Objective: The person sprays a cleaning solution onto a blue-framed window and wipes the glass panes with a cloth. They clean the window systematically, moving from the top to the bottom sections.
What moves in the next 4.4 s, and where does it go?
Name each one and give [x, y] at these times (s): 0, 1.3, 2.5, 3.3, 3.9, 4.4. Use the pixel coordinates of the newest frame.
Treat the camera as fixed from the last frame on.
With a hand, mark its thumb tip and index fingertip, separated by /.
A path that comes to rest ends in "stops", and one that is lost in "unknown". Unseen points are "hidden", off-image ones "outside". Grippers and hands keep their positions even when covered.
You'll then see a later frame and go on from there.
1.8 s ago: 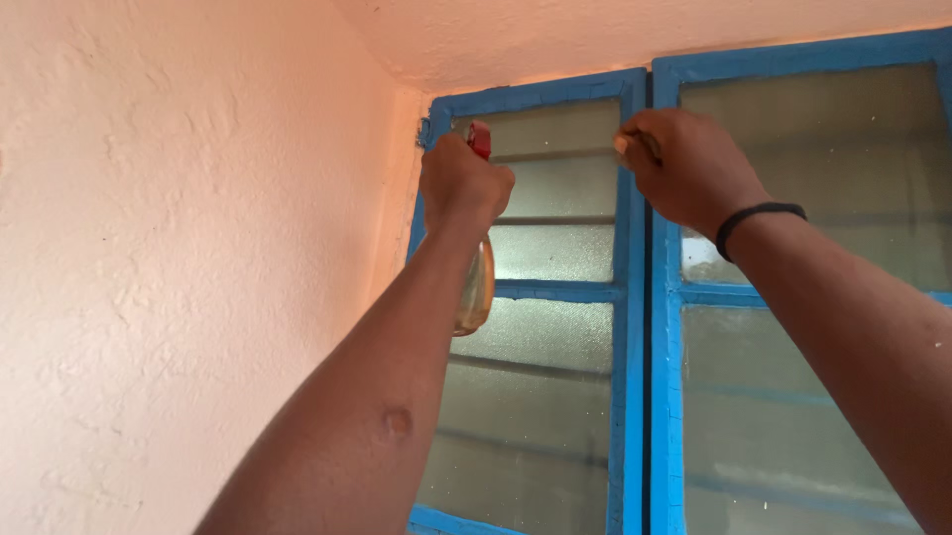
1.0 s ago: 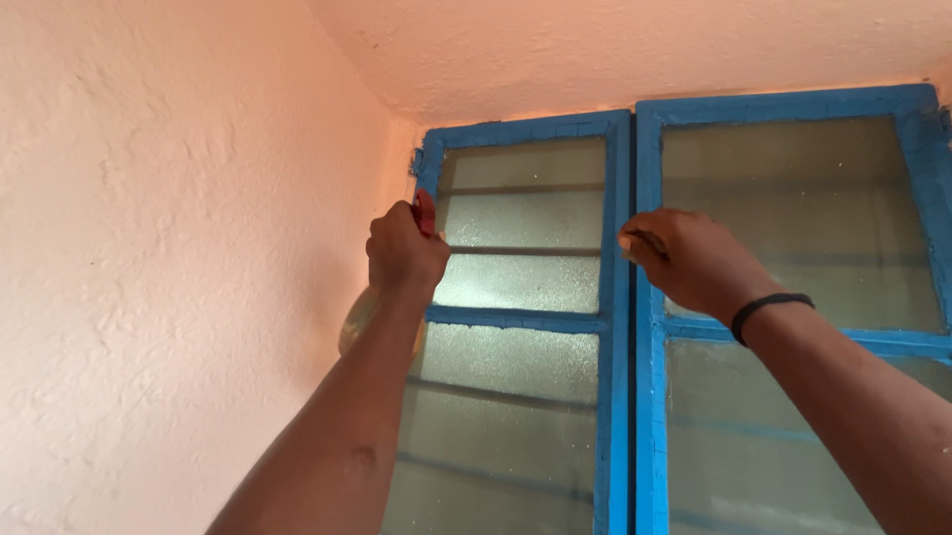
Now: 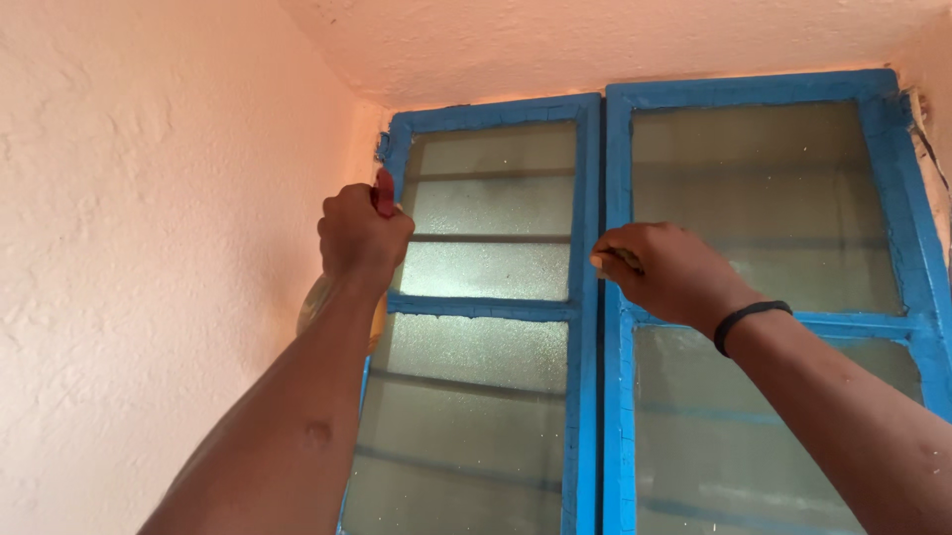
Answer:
amber spray bottle with red trigger: [354, 275] [356, 311] [385, 478] [422, 501] outside outside
small brown cloth: [617, 263] [636, 230] [620, 377] [640, 416] [600, 460] outside
left hand: [393, 216]/[388, 215] [419, 251]/[393, 245] [430, 390]/[411, 399] [462, 398]/[437, 405] [399, 533]/[376, 531] outside
right hand: [597, 265]/[599, 263] [618, 229]/[617, 227] [596, 373]/[604, 377] [621, 412]/[623, 420] [580, 454]/[595, 474] [583, 534]/outside

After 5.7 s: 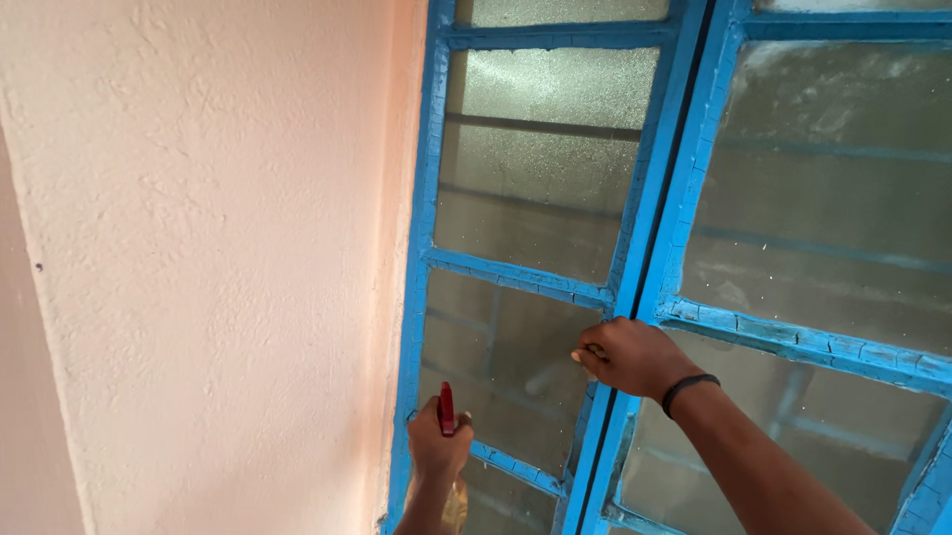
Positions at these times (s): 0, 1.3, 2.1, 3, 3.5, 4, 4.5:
amber spray bottle with red trigger: [452, 476] [394, 362] [371, 129] outside [431, 30] [456, 293] [438, 415]
small brown cloth: [595, 355] [620, 320] [634, 262] [657, 246] [670, 236] [614, 160] [544, 242]
left hand: [464, 418]/[451, 422] [407, 283]/[401, 313] [438, 85]/[422, 75] outside outside [440, 233]/[436, 238] [448, 382]/[445, 388]
right hand: [579, 358]/[591, 367] [603, 319]/[615, 337] [614, 260]/[631, 281] [640, 261]/[647, 267] [647, 233]/[659, 251] [596, 186]/[599, 159] [544, 284]/[510, 265]

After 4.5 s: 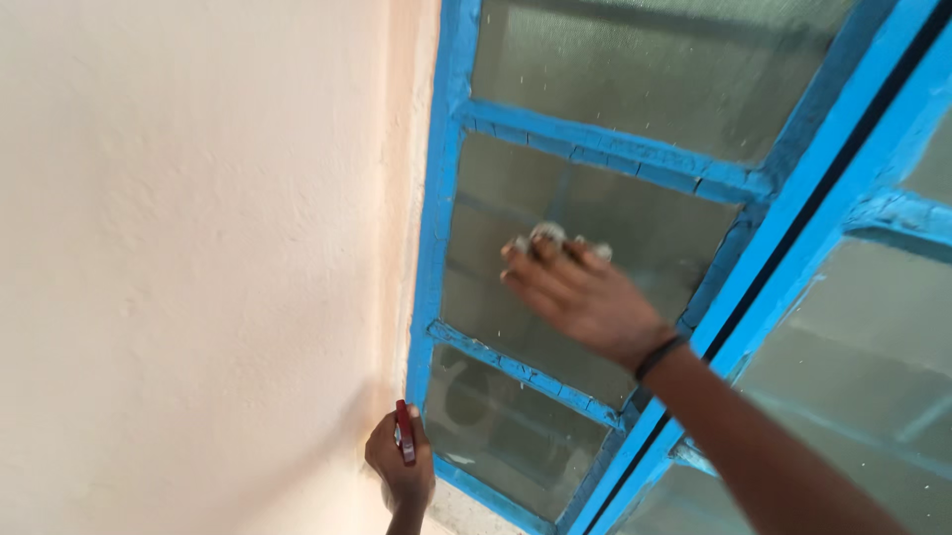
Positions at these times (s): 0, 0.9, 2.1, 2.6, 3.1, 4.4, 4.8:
amber spray bottle with red trigger: [400, 453] outside hidden hidden hidden hidden hidden
small brown cloth: [553, 242] [516, 384] outside outside outside outside outside
left hand: [413, 410]/[409, 417] outside [508, 47]/outside [482, 35]/outside [469, 20]/outside [470, 24]/outside [447, 31]/outside
right hand: [549, 295]/[509, 270] [496, 423]/[467, 383] outside outside outside outside outside

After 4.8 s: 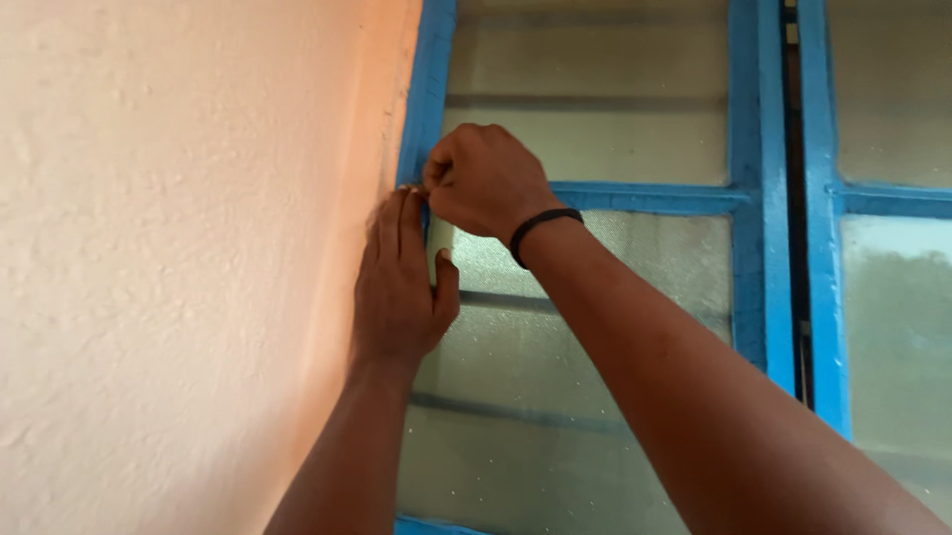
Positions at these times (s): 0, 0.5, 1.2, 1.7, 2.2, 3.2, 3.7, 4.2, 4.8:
small brown cloth: [439, 178] [502, 179] [541, 188] [691, 190] [673, 188] [640, 186] [700, 148] [727, 65] [686, 132]
left hand: [439, 255]/[409, 196] [427, 248]/[411, 200] [432, 255]/[416, 207] [432, 253]/[416, 206] [434, 256]/[417, 208] [433, 258]/[423, 218] stops
right hand: [448, 189]/[436, 198] [502, 194]/[515, 198] [540, 192]/[543, 183] [683, 194]/[695, 177] [681, 205]/[673, 176] [647, 195]/[657, 188] [717, 141]/[716, 136] [749, 53]/[754, 58] [706, 153]/[691, 137]

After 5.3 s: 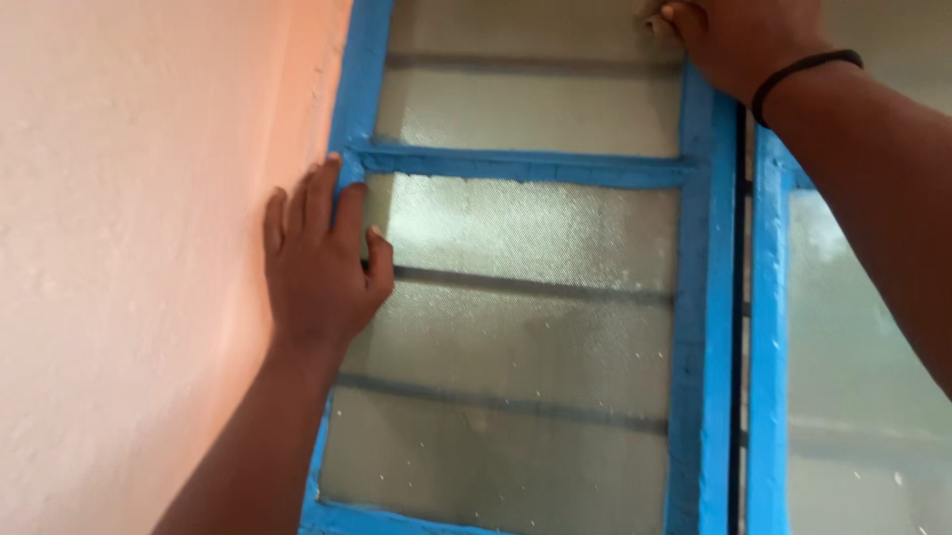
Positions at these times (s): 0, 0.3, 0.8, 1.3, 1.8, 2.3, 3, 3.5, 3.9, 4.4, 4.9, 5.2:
small brown cloth: [660, 18] outside [670, 1] [671, 7] [608, 132] [418, 129] [467, 70] [615, 12] [592, 3] [409, 68] [400, 154] [458, 162]
left hand: [368, 232]/[357, 186] [371, 232]/[360, 188] [369, 230]/[360, 187] [370, 232]/[361, 187] [364, 231]/[357, 189] [364, 235]/[351, 191] [348, 237]/[353, 192] [349, 232]/[353, 193] [351, 231]/[357, 193] [355, 237]/[354, 191] [350, 232]/[339, 180] [343, 227]/[344, 182]
right hand: [676, 21]/[690, 20] outside/[704, 16] [689, 23]/outside [678, 22]/[686, 11] [617, 151]/[598, 135] [407, 159]/[390, 154] [495, 86]/[463, 58] [600, 65]/outside [545, 56]/outside [385, 126]/[383, 83] [392, 218]/[360, 169] [435, 239]/[420, 178]

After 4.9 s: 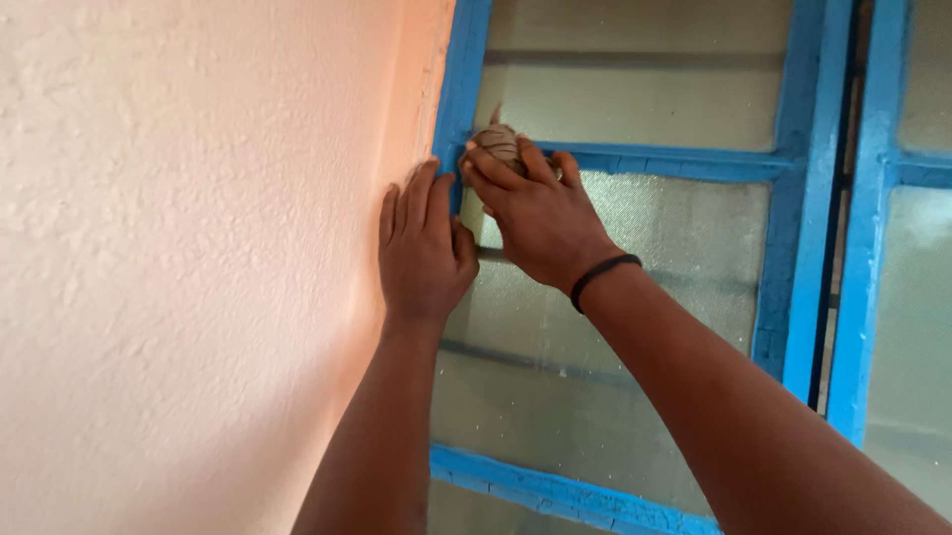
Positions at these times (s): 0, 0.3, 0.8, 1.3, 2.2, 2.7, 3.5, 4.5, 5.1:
small brown cloth: [500, 150] [554, 158] [746, 157] [800, 142] [483, 164] [459, 203] [429, 378] [472, 442] outside
left hand: [451, 219]/[444, 173] [447, 215]/[448, 175] [445, 215]/[446, 177] [445, 217]/[448, 185] [428, 208]/[434, 179] [403, 205]/[403, 165] [451, 223]/[440, 193] [427, 267]/[442, 229] [428, 267]/[442, 234]
right hand: [490, 208]/[463, 164] [529, 228]/[517, 172] [732, 209]/[715, 197] [762, 195]/[786, 157] [486, 194]/[470, 153] [460, 221]/[448, 213] [447, 410]/[422, 416] [459, 476]/[454, 464] [673, 508]/[706, 526]

